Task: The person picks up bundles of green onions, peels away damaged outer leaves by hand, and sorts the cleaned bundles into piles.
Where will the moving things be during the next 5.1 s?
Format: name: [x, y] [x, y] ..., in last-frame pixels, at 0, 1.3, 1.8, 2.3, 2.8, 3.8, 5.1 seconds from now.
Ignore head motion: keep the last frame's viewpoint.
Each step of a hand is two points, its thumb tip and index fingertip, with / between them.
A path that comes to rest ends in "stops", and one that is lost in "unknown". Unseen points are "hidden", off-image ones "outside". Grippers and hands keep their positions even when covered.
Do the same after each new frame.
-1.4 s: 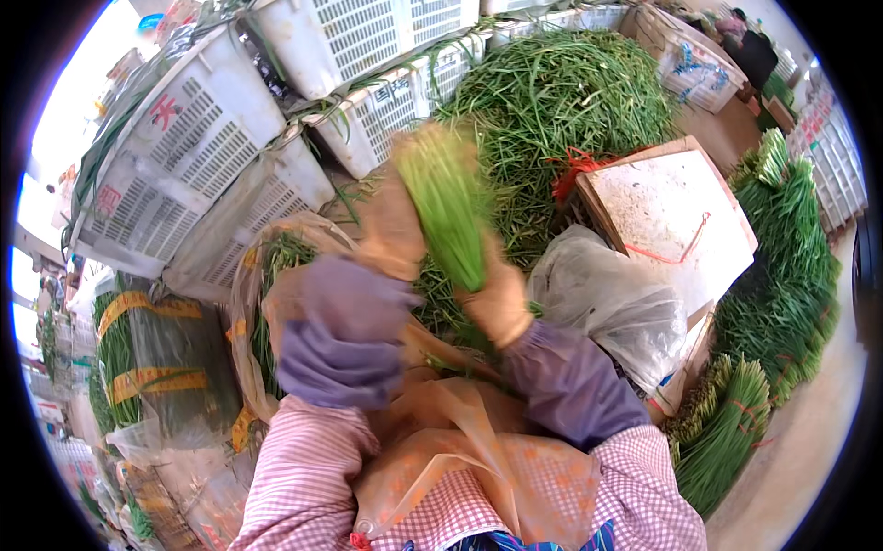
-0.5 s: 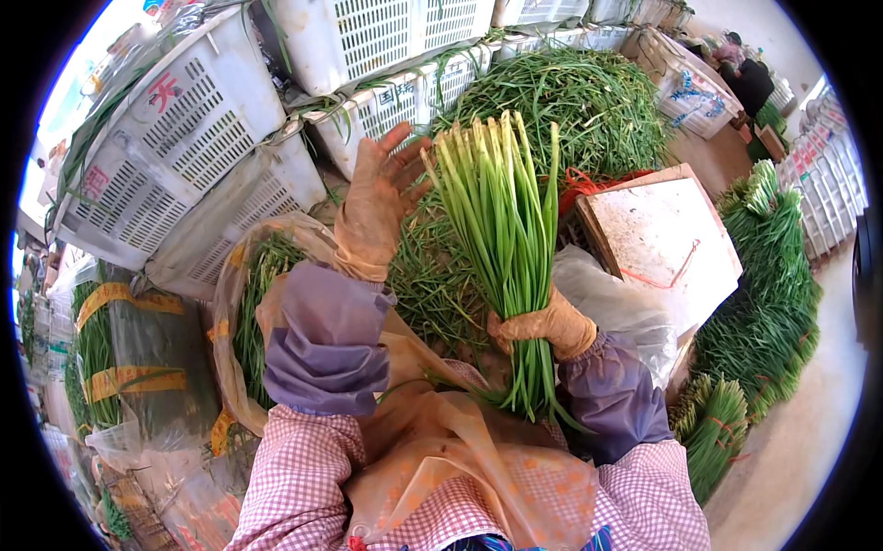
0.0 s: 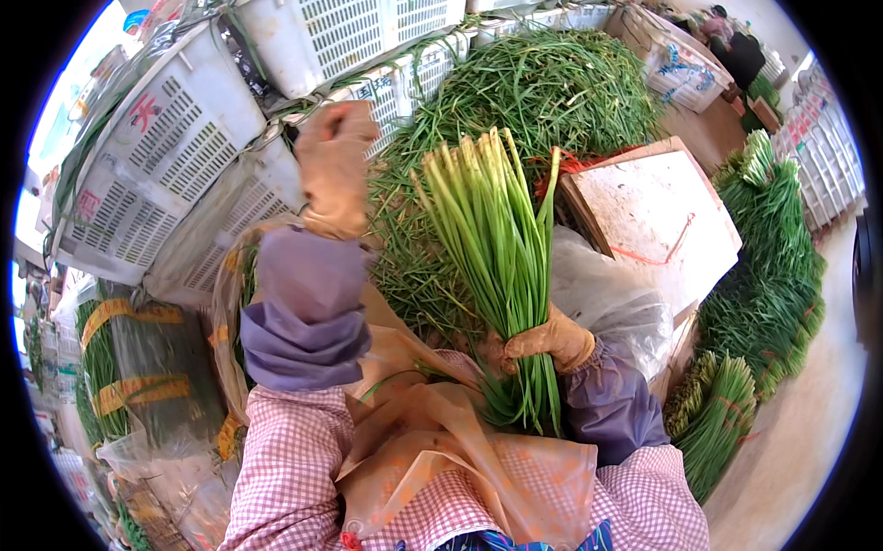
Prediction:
bunch of green onions: [510, 269] [669, 273] [669, 225] stops
bunch of green onions: hidden hidden hidden hidden hidden [290, 322] [275, 308]
left hand: [381, 114]/[382, 110] [457, 242]/[454, 223] [449, 240]/[447, 219] [432, 209]/[423, 155] [264, 332]/[260, 331] [274, 307]/[248, 289] [278, 320]/[260, 297]
right hand: [504, 351]/[491, 315] [668, 309]/[700, 263] [571, 278]/[564, 263] [455, 181]/[407, 177] [286, 298]/[284, 307] [312, 311]/[309, 317] [278, 297]/[279, 285]

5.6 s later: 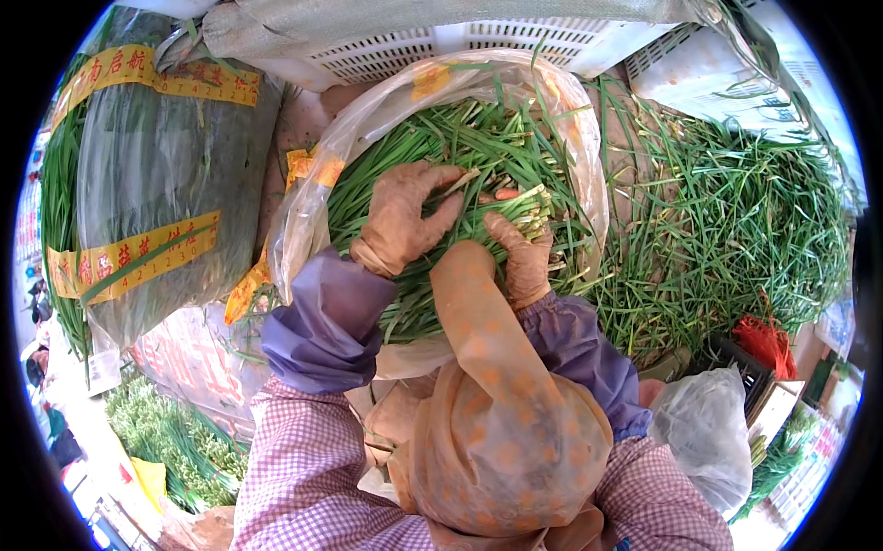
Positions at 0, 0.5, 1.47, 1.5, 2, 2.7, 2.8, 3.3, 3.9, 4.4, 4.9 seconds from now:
bunch of green onions: [466, 231] [506, 256] [825, 373] [831, 379] [668, 509] [602, 472] [584, 442] [640, 395] [756, 427] [569, 417] [576, 416]
left hand: [457, 198]/[460, 178] [522, 224]/[525, 218] [652, 60]/[616, 30] [744, 24]/outside [714, 533]/[698, 470] [668, 425]/[642, 431] [665, 387]/[637, 409] [671, 421]/[660, 379] [611, 527]/[663, 475] [442, 524]/[460, 469] [452, 525]/[474, 471]
right hand: [492, 220]/[505, 196] [509, 238]/[527, 206] unknown

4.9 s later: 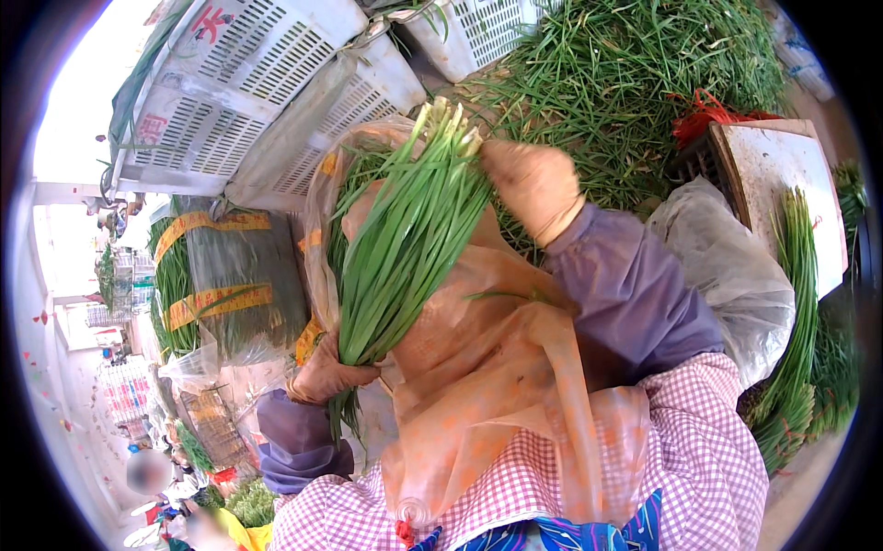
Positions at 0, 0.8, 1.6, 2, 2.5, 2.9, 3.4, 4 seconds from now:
left hand: [378, 374]/[376, 320] [388, 378]/[384, 327] [387, 379]/[389, 339] [387, 380]/[386, 338] [390, 380]/[393, 341] [390, 377]/[392, 353] stops
right hand: [497, 161]/[491, 151] [508, 141]/[507, 128] [569, 68]/[563, 67] [477, 148]/[483, 132] [472, 191]/[492, 173] [598, 97]/[608, 71] [651, 74]/[661, 66] [478, 178]/[480, 173]

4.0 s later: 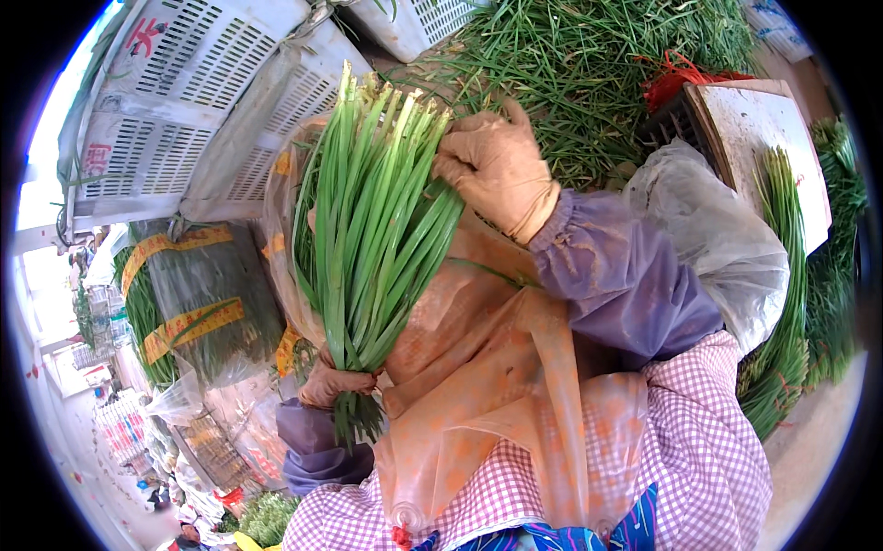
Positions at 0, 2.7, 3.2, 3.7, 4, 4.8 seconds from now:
bunch of green onions: [370, 241] hidden hidden [341, 231] [339, 233] hidden
right hand: [444, 158]/[445, 153] [416, 122]/[404, 113] [425, 131]/[417, 133] [566, 60]/[560, 48] [435, 134]/[444, 98] [426, 192]/[407, 141]

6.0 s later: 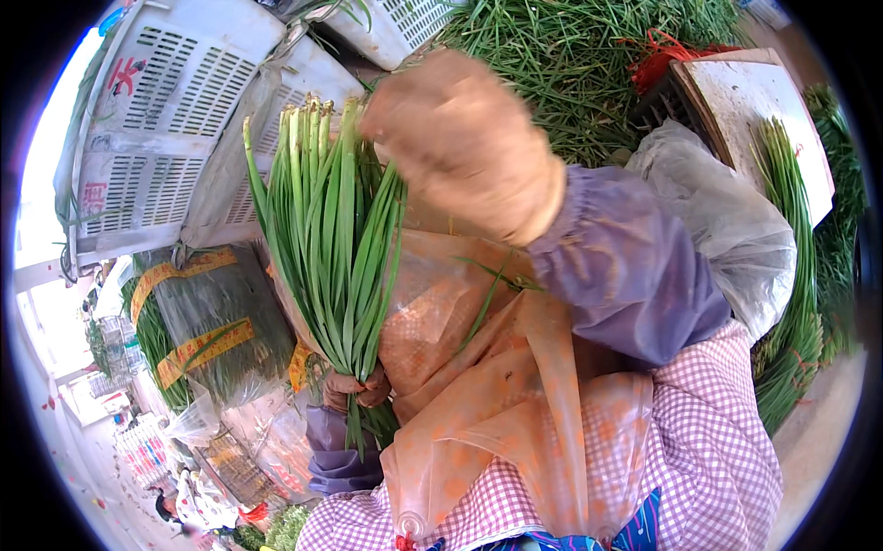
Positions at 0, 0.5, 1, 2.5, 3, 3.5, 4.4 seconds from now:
bunch of green onions: hidden [341, 242] [344, 246] [422, 260] [428, 260] [427, 247] [418, 250]
right hand: [411, 126]/[397, 108] [391, 149]/[399, 148] [440, 130]/[427, 122] [501, 224]/[504, 188] [552, 103]/[533, 123] [562, 187]/[559, 169] [540, 164]/[538, 181]

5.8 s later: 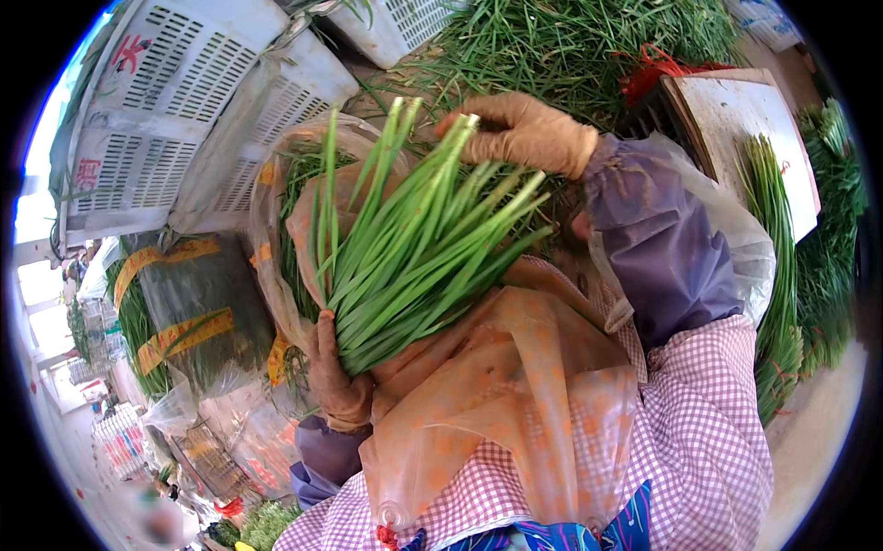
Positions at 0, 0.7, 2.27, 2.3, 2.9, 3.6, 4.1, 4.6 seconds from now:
bunch of green onions: [411, 255] [409, 264] [449, 296] [458, 294] [493, 291] [469, 304] [448, 310] [457, 301]
left hand: [348, 367]/[322, 312] [345, 365]/[331, 313] [371, 250]/[331, 171] [401, 252]/[369, 176] [474, 282]/[492, 248] [445, 283]/[474, 255] [432, 286]/[453, 239] [432, 288]/[454, 232]
right hand: [464, 145]/[453, 126] [488, 124]/[480, 129] [493, 147]/[396, 171] [498, 146]/[404, 169] [631, 212]/[576, 183] [572, 184]/[556, 171] [468, 229]/[470, 198] [577, 92]/[555, 89]

